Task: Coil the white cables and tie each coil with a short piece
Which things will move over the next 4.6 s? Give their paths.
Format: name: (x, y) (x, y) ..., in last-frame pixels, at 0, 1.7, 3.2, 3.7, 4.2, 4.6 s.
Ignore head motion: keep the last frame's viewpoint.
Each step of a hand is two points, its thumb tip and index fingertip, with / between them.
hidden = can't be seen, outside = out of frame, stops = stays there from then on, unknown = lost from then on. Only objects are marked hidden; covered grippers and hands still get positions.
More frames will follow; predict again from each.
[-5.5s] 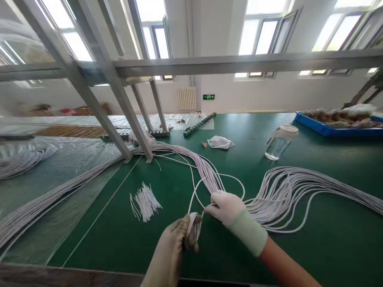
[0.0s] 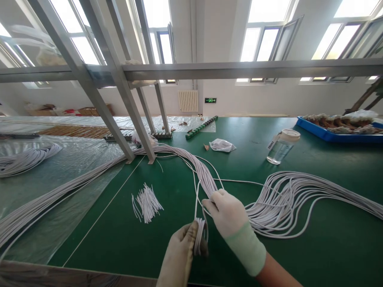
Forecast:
white cable: (200, 235) (197, 226) (194, 225) (196, 233) (200, 225) (202, 221)
left hand: (198, 223)/(201, 228) (188, 215)/(194, 220) unknown
right hand: (205, 202)/(209, 210) (214, 231)/(219, 240) (212, 244)/(215, 254) (218, 202)/(223, 209) (210, 239)/(200, 230) (202, 253)/(197, 240)

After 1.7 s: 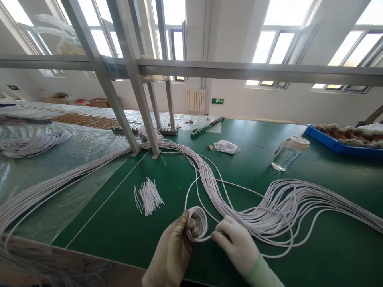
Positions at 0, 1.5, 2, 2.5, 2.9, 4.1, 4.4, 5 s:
white cable: (197, 224) (193, 223) (196, 230) (200, 223) (202, 220) (200, 245) (202, 259) (207, 250)
right hand: (213, 231)/(218, 241) (210, 243)/(212, 254) (219, 202)/(224, 210) (208, 238)/(199, 228) (200, 251)/(195, 238) (203, 229)/(204, 230) (199, 235)/(201, 234) (248, 232)/(246, 233)

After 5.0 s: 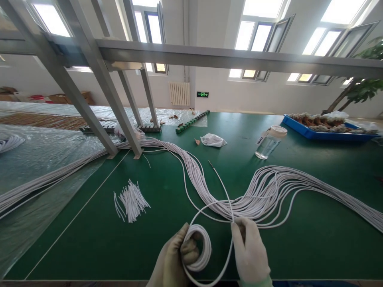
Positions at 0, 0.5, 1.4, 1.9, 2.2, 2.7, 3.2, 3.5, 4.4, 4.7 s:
white cable: (197, 247) (210, 268) (212, 269) (207, 266) (210, 250) (209, 246) (208, 237) (202, 236) (198, 241) (197, 250)
right hand: (236, 222)/(234, 223) (219, 229)/(213, 239) (212, 225)/(205, 228) (206, 244)/(202, 236) (216, 230)/(212, 231) (217, 224)/(211, 228) (218, 220)/(211, 223) (217, 219)/(209, 222) (204, 232)/(200, 235) (208, 237)/(203, 244)

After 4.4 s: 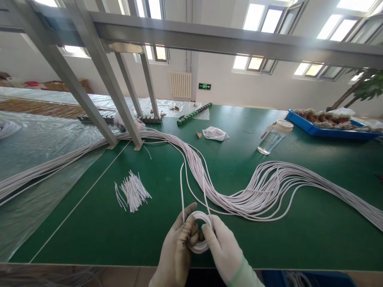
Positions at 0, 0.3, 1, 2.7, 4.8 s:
white cable: (199, 232) (198, 240) (193, 243) (195, 257) hidden
left hand: (195, 218)/(194, 206) (202, 225)/(204, 217) (190, 226)/(189, 216) (191, 246)/(186, 242) unknown
right hand: (206, 223)/(201, 226) (209, 228)/(204, 234) (200, 234)/(196, 228) (202, 250)/(201, 252) (116, 204)/(102, 217)

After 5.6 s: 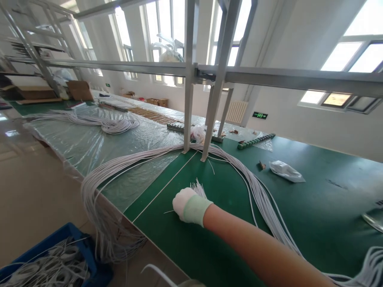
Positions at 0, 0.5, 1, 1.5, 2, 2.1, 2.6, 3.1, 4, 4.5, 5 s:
short white tie piece: (198, 232) (226, 258) outside outside outside outside outside outside outside outside outside

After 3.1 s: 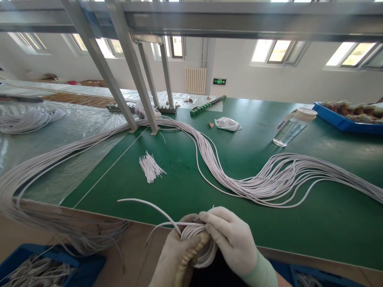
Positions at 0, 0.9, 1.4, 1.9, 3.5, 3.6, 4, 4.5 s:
white cable: (200, 244) (196, 244) (198, 250) (200, 255) (193, 248) stops
short white tie piece: (207, 223) (201, 223) (204, 232) (209, 235) (205, 228) (204, 229) (205, 230) (202, 226)
left hand: (207, 233)/(202, 219) (198, 228)/(195, 223) unknown
right hand: (210, 225)/(199, 216) (211, 224)/(205, 224) (212, 241)/(209, 240) (213, 239)/(219, 244) (211, 226)/(206, 220) (209, 237)/(205, 233) (208, 229)/(214, 236) (207, 225)/(202, 218)

